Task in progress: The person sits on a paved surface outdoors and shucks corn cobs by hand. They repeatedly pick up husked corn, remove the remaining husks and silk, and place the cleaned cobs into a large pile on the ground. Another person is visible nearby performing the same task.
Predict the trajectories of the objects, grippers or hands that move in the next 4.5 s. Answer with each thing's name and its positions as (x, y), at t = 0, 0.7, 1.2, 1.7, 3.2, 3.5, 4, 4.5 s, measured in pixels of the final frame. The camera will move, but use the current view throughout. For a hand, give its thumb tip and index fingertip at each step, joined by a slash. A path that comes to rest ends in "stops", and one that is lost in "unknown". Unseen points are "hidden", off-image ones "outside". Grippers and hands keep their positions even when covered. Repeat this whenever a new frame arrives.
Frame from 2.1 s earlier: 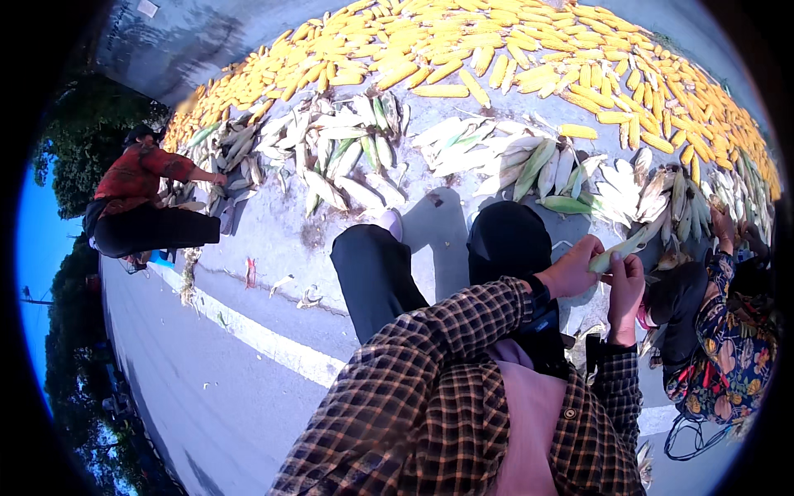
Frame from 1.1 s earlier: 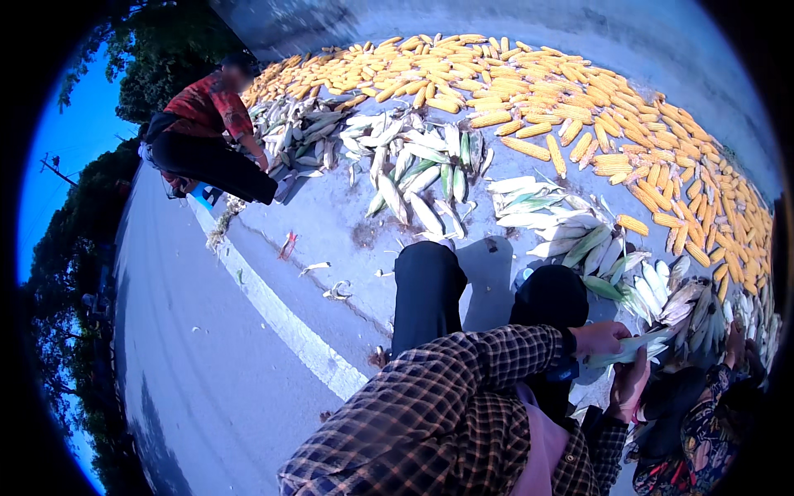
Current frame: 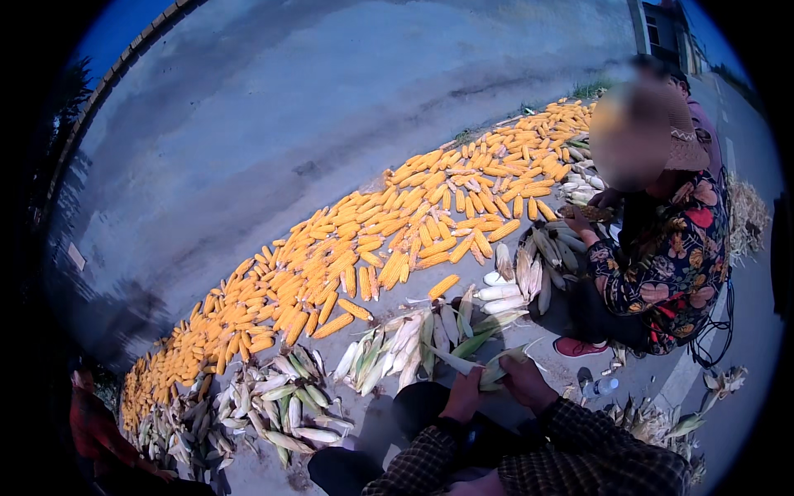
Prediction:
small ear of corn: (469, 368) (471, 377) (464, 386) (465, 386) (494, 375) (496, 380) (498, 382) (483, 371)
left hand: (478, 365)/(486, 365) (474, 369)/(474, 369) (450, 364)/(465, 372) (459, 365)/(472, 377) (495, 368)/(492, 361) (495, 372)/(492, 368) (489, 372)/(490, 371) (484, 364)/(486, 366)
right hand: (505, 356)/(496, 361) (491, 394)/(492, 390) (472, 410)/(476, 404) (494, 425)/(487, 418) (500, 366)/(500, 365) (499, 371)/(499, 368) (509, 362)/(508, 366) (515, 353)/(505, 358)

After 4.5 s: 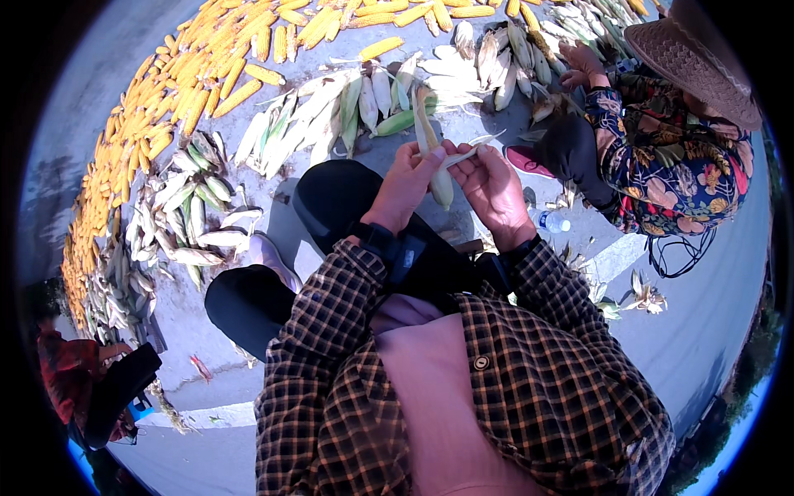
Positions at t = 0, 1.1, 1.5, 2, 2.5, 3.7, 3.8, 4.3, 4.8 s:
small ear of corn: (433, 159) (418, 154) (437, 160) (450, 162) (450, 167) (404, 167) (408, 163) (434, 167) (440, 168)
left hand: (436, 149)/(435, 151) (406, 141)/(427, 143) (434, 164)/(443, 157) (445, 179)/(450, 163) (444, 182)/(448, 167) (402, 151)/(404, 148) (408, 150)/(412, 145) (438, 166)/(435, 150) (445, 164)/(442, 158)
right hand: (484, 147)/(469, 149) (476, 215)/(473, 205) (450, 157)/(446, 152) (463, 157)/(455, 161) (460, 165)/(453, 168) (498, 201)/(490, 204) (500, 215)/(493, 211) (451, 162)/(443, 158) (448, 162)/(446, 164)

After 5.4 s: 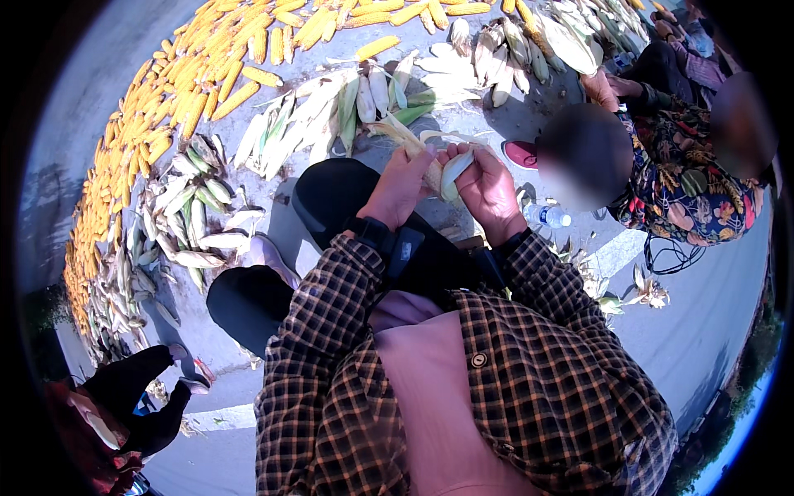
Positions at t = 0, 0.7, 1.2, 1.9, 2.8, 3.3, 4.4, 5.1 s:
small ear of corn: (422, 159) (418, 153) (473, 160) (470, 163) (428, 173) (416, 171) (445, 170) (471, 175)
left hand: (430, 147)/(433, 147) (428, 150)/(432, 153) (463, 187)/(452, 171) (477, 195)/(454, 162) (420, 153)/(423, 154) (406, 151)/(422, 157) (441, 176)/(450, 167) (455, 193)/(452, 171)
right hand: (478, 147)/(464, 144) (464, 181)/(458, 177) (491, 172)/(483, 166) (475, 165)/(468, 171) (460, 179)/(457, 180) (420, 201)/(423, 193) (480, 183)/(476, 161) (491, 163)/(485, 172)

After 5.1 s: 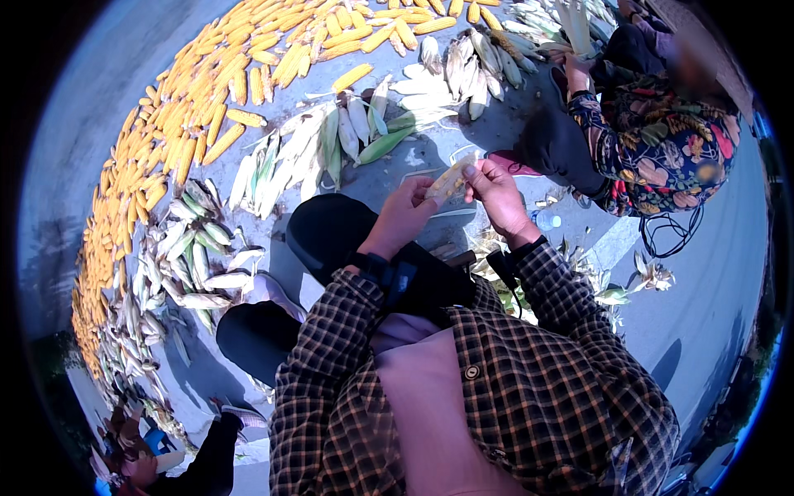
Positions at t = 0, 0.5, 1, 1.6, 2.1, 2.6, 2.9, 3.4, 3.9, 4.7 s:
small ear of corn: (450, 182) (441, 174) (431, 165) (449, 172) (433, 178) (411, 159) (432, 169) (436, 176) (442, 198) (407, 175)
left hand: (438, 202)/(433, 183) (431, 193)/(431, 189) (416, 177)/(427, 179) (450, 201)/(436, 186) (436, 206)/(422, 191) (418, 184)/(421, 177) (428, 194)/(437, 186) (432, 198)/(415, 176) (436, 211)/(426, 194) (422, 191)/(408, 178)
right hand: (468, 167)/(464, 177) (439, 194)/(436, 200) (456, 215)/(463, 195) (447, 184)/(444, 181) (436, 198)/(434, 214) (463, 234)/(448, 208) (439, 180)/(432, 169) (455, 172)/(448, 164) (448, 179)/(454, 191) (464, 161)/(463, 193)

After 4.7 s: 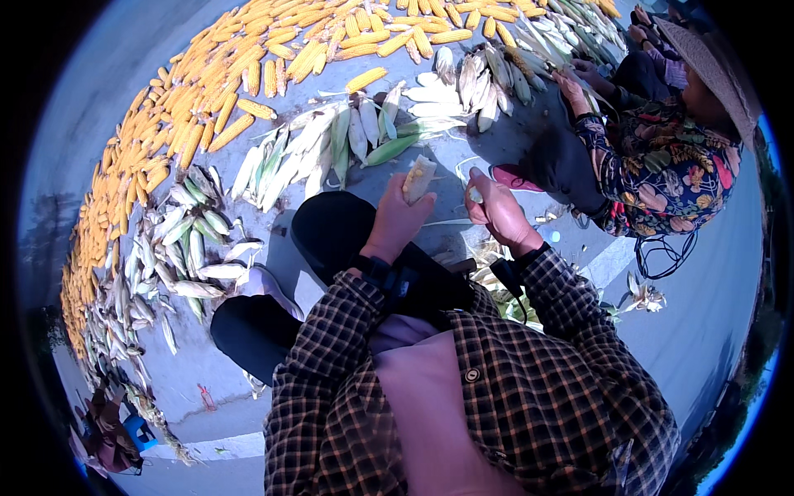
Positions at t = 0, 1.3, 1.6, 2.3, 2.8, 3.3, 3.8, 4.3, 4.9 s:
small ear of corn: (418, 180) (493, 160) (460, 184) (451, 180) (460, 196) (462, 195) (476, 177) (469, 183) (456, 199)
left hand: (432, 196)/(419, 183) (440, 195)/(438, 183) (446, 194)/(444, 183) (444, 199)/(434, 181) (458, 205)/(454, 190) (450, 202)/(446, 205) (443, 190)/(440, 180) (447, 188)/(444, 191) (453, 189)/(449, 187)
right hand: (475, 171)/(472, 202) (508, 165)/(499, 149) (476, 185)/(465, 169) (467, 197)/(460, 191) (464, 211)/(456, 207) (464, 208)/(454, 203) (479, 189)/(465, 173) (476, 194)/(462, 177) (461, 209)/(448, 202)

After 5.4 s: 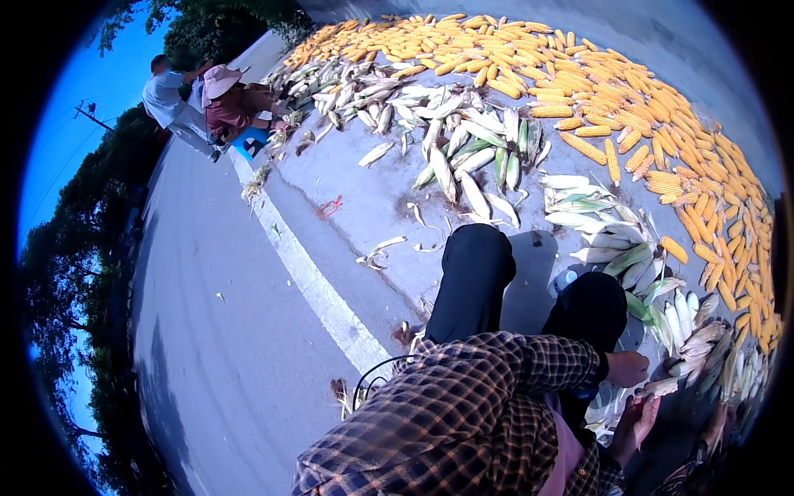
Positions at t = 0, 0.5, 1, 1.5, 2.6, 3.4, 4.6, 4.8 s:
small ear of corn: (656, 389) (650, 377) (660, 362) (659, 361) (655, 360) (648, 375) (639, 362) (639, 361)
left hand: (642, 377)/(636, 376) (633, 397)/(643, 371) (643, 370)/(653, 365) (650, 368)/(652, 358) (662, 358)/(651, 358) (637, 380)/(645, 363) (642, 363)/(629, 370) (642, 360)/(626, 369)
right hand: (653, 401)/(657, 383) (646, 388)/(640, 379) (663, 391)/(650, 390) (659, 378)/(648, 365) (665, 366)/(653, 359) (655, 379)/(646, 368) (610, 407)/(596, 410) (541, 445)/(539, 447)

